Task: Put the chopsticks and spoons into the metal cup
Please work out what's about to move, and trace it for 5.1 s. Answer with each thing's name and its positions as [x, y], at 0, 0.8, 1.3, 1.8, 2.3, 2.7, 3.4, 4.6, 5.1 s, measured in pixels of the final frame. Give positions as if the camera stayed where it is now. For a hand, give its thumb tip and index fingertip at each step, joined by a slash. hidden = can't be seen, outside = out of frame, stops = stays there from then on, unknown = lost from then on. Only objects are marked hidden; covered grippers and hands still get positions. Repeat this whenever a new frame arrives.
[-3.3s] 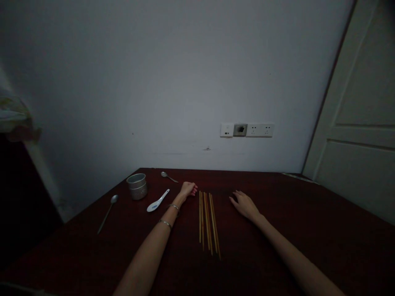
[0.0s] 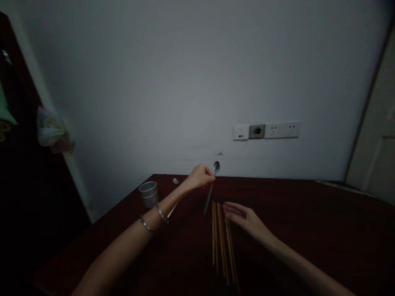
long-handled metal spoon: [212, 186] [236, 194] [234, 194] [251, 215] [243, 218] [244, 226] [239, 234] stops
left hand: [213, 179]/[213, 182] [229, 190]/[238, 188] [229, 196]/[229, 197] [259, 216]/[253, 216] [251, 219]/[245, 219] [225, 202]/[224, 211] [208, 198]/[208, 207] [202, 194]/[208, 208] [202, 193]/[208, 208]
right hand: [227, 213]/[223, 203] [232, 215]/[233, 216] [249, 190]/[249, 192] [240, 179]/[240, 176] [237, 185]/[238, 182] [234, 194]/[236, 190] [229, 206]/[232, 204] [228, 212]/[232, 210] [227, 213]/[230, 208]

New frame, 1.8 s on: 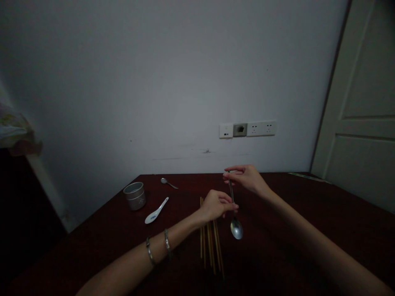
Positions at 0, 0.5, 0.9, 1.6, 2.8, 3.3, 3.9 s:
long-handled metal spoon: [234, 207] [227, 210] [228, 218] [224, 226] stops
left hand: [241, 207]/[236, 208] [234, 211]/[230, 212] [211, 197]/[210, 206] [195, 195]/[196, 204] [190, 191]/[196, 205] stops
right hand: [225, 174]/[224, 172] [222, 181]/[223, 178] [220, 189]/[222, 186] [216, 201]/[219, 199] [215, 207]/[218, 205] stops

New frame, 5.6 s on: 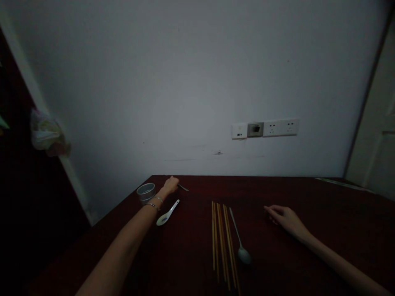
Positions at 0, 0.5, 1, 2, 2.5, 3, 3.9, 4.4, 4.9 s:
shorter metal spoon: [180, 185] [183, 186] [196, 190] [241, 203] [241, 211] [245, 222] [245, 229] stops
right hand: [265, 208]/[265, 215] [264, 207]/[265, 215] [264, 206]/[265, 216] [249, 183]/[247, 183] [240, 188]/[240, 187] [241, 200]/[241, 200] [238, 211]/[242, 212] [236, 210]/[240, 211] [250, 199]/[254, 205]

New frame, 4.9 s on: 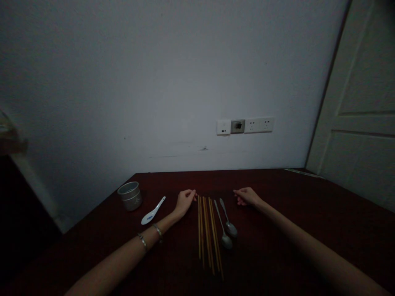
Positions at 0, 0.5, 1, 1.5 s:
left hand: [194, 189]/[196, 196] [166, 196]/[166, 186] [160, 208]/[159, 207] [163, 208]/[162, 207]

